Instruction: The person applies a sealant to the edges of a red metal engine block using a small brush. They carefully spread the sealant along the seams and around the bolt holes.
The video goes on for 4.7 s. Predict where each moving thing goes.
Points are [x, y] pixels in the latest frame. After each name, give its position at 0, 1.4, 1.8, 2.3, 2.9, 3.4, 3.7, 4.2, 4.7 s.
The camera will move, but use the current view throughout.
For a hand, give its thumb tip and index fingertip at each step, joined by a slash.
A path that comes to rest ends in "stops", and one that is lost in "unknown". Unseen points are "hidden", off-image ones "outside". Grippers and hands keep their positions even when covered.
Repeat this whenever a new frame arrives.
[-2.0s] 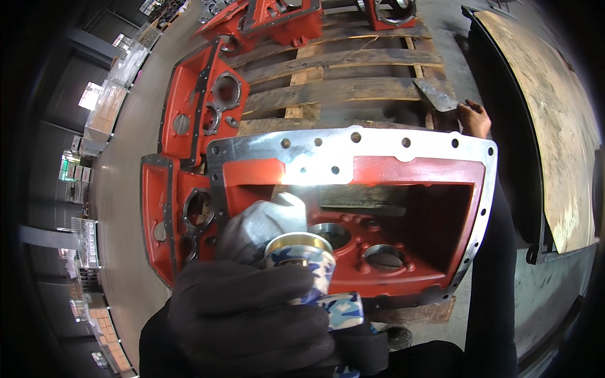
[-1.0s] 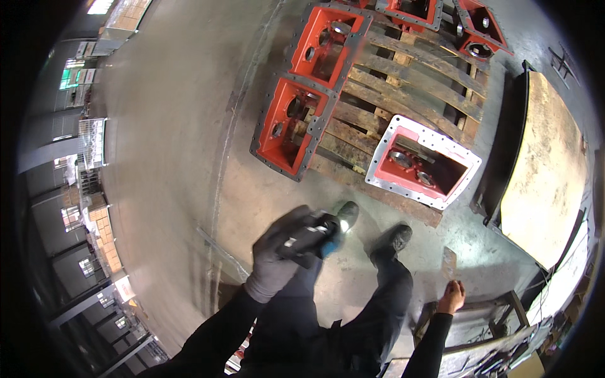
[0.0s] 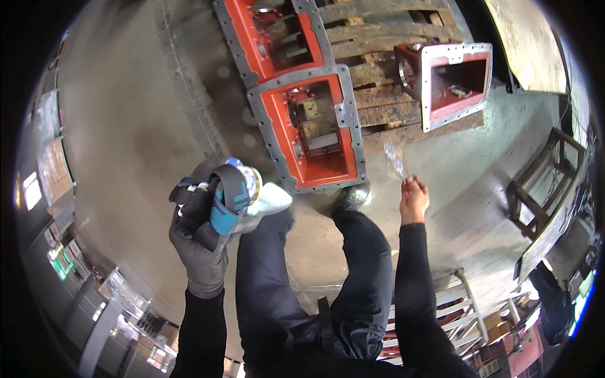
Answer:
blue camouflage headlamp with strap: [225, 197] [264, 106] [263, 102] [288, 102] [296, 101] [315, 114] [309, 114] [286, 113] [283, 118]
flat metal plate with gray sealant: [395, 159] [375, 107] stops
small metal applicator blade: hidden [394, 127] [377, 131] stops
left hand: [219, 210]/[206, 180] [243, 125]/[238, 119] [238, 121]/[233, 115] [280, 124]/[286, 103] [281, 133]/[287, 114] [323, 137]/[330, 119] [309, 143]/[317, 126] [268, 150]/[271, 131] [263, 149]/[264, 129]
right hand: [410, 179]/[416, 177] [389, 126]/[391, 119] [371, 135]/[375, 127] stops

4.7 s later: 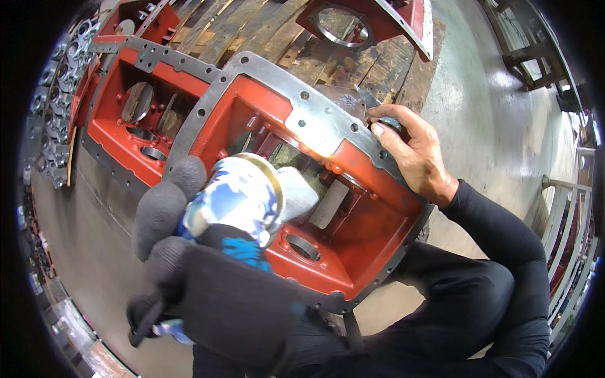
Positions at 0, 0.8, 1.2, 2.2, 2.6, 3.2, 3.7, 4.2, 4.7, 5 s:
blue camouflage headlamp with strap: [230, 227] [207, 237] [211, 260] [276, 272] [329, 214] [331, 141] [324, 125] [351, 123] [388, 109] [402, 112]
small metal applicator blade: [380, 112] [377, 115] [374, 118] [380, 101] [382, 111] [390, 125] hidden hidden hidden hidden
left hand: [241, 297]/[209, 270] [234, 296]/[196, 268] [248, 296]/[206, 266] [322, 280]/[263, 234] [344, 249]/[258, 161] [338, 228]/[229, 126] [300, 232]/[193, 145] [283, 246]/[187, 174] [255, 222]/[182, 166] [254, 205]/[185, 154]
right hand: [379, 130]/[375, 117] [375, 132]/[370, 118] [375, 135]/[366, 120] [384, 116]/[369, 101] [388, 125]/[372, 113] [383, 134]/[369, 118] [377, 135]/[364, 121] [384, 135]/[369, 116] [393, 139]/[386, 119] [402, 137]/[395, 118]

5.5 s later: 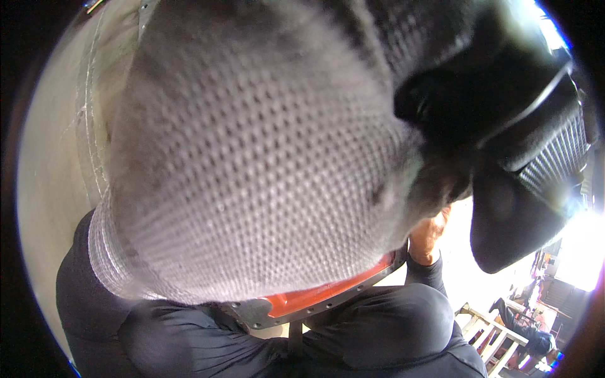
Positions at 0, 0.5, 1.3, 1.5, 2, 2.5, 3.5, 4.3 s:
blue camouflage headlamp with strap: [529, 156] [366, 136] [408, 163] [442, 163] [436, 156] [433, 150] [397, 147] [491, 142]
small metal applicator blade: hidden [408, 131] [379, 140] [375, 137] [374, 135] [370, 133] hidden hidden
left hand: [301, 121]/[298, 27] [354, 100]/[331, 13] [457, 93]/[405, 45] [484, 119]/[443, 46] [470, 141]/[440, 51] [456, 164]/[437, 54] [335, 144]/[326, 16] [369, 208]/[450, 73]
right hand: [415, 185]/[415, 168] [410, 140]/[409, 128] [383, 142]/[378, 138] [379, 137]/[373, 134] [376, 135]/[371, 132] [375, 134]/[369, 131] [424, 139]/[420, 129] [451, 178]/[458, 162]

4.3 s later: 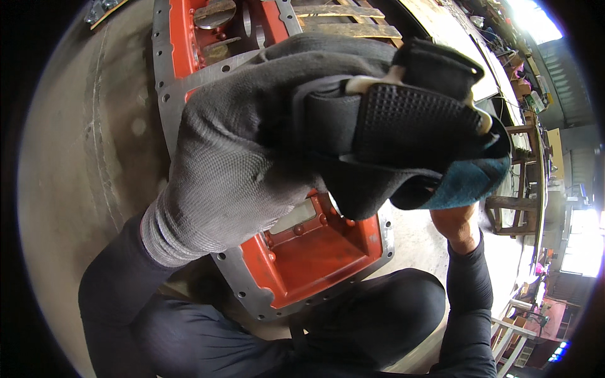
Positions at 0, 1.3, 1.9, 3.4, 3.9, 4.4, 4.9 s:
blue camouflage headlamp with strap: [406, 128] [469, 126] [455, 128] [452, 120] [453, 116] [441, 107] [442, 115]
left hand: [334, 185]/[363, 93] [299, 181]/[309, 105] [320, 169]/[324, 76] [299, 164]/[299, 91] [315, 165]/[315, 91] [303, 158]/[296, 71] [325, 163]/[320, 69]
right hand: [417, 172]/[419, 157] [465, 200]/[467, 60] [450, 192]/[466, 52] unknown

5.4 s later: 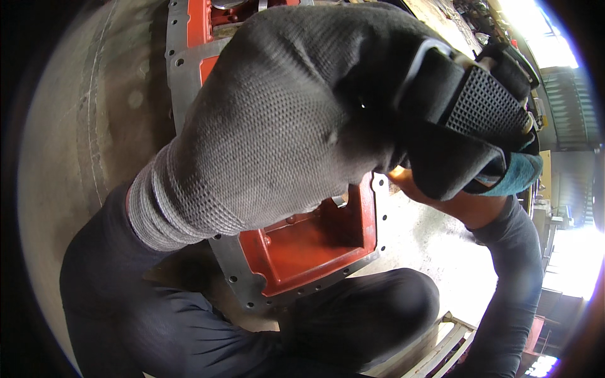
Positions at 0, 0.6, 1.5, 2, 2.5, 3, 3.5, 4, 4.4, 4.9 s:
blue camouflage headlamp with strap: [473, 118] [485, 108] [475, 127] [485, 125] [501, 108] [442, 129] [436, 115] [437, 125] [456, 111] [477, 118]
left hand: [337, 140]/[360, 56] [333, 152]/[352, 66] [395, 170]/[443, 91] [338, 148]/[347, 62] [315, 152]/[327, 48] [361, 169]/[411, 73] [362, 168]/[409, 70] [326, 142]/[330, 36] [306, 146]/[319, 53] [323, 139]/[323, 52]

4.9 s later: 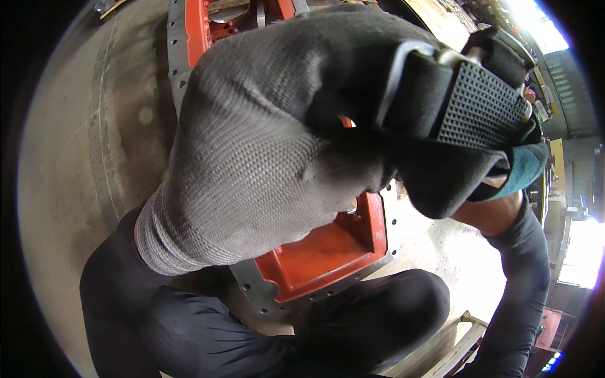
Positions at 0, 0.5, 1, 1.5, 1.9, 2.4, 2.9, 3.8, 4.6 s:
blue camouflage headlamp with strap: [468, 121] [425, 142] [336, 148] [362, 166] [348, 165] [380, 165] [381, 154] [355, 138] [358, 122]
small metal applicator blade: hidden hidden [430, 176] hidden hidden hidden [372, 141] [358, 151] [375, 144]
left hand: [317, 154]/[308, 71] [358, 190]/[398, 86] [308, 197]/[269, 102] [289, 200]/[276, 124] [233, 184]/[212, 128] [334, 168]/[326, 92] [379, 146]/[369, 79] [350, 176]/[345, 107] [353, 141]/[350, 74]
right hand: [424, 162]/[420, 151] [449, 182]/[448, 173] [444, 188]/[442, 180] [439, 184]/[436, 174] [437, 184]/[433, 173] [414, 152]/[408, 147] [380, 143]/[372, 142] [367, 149]/[358, 152] [390, 149]/[380, 150]

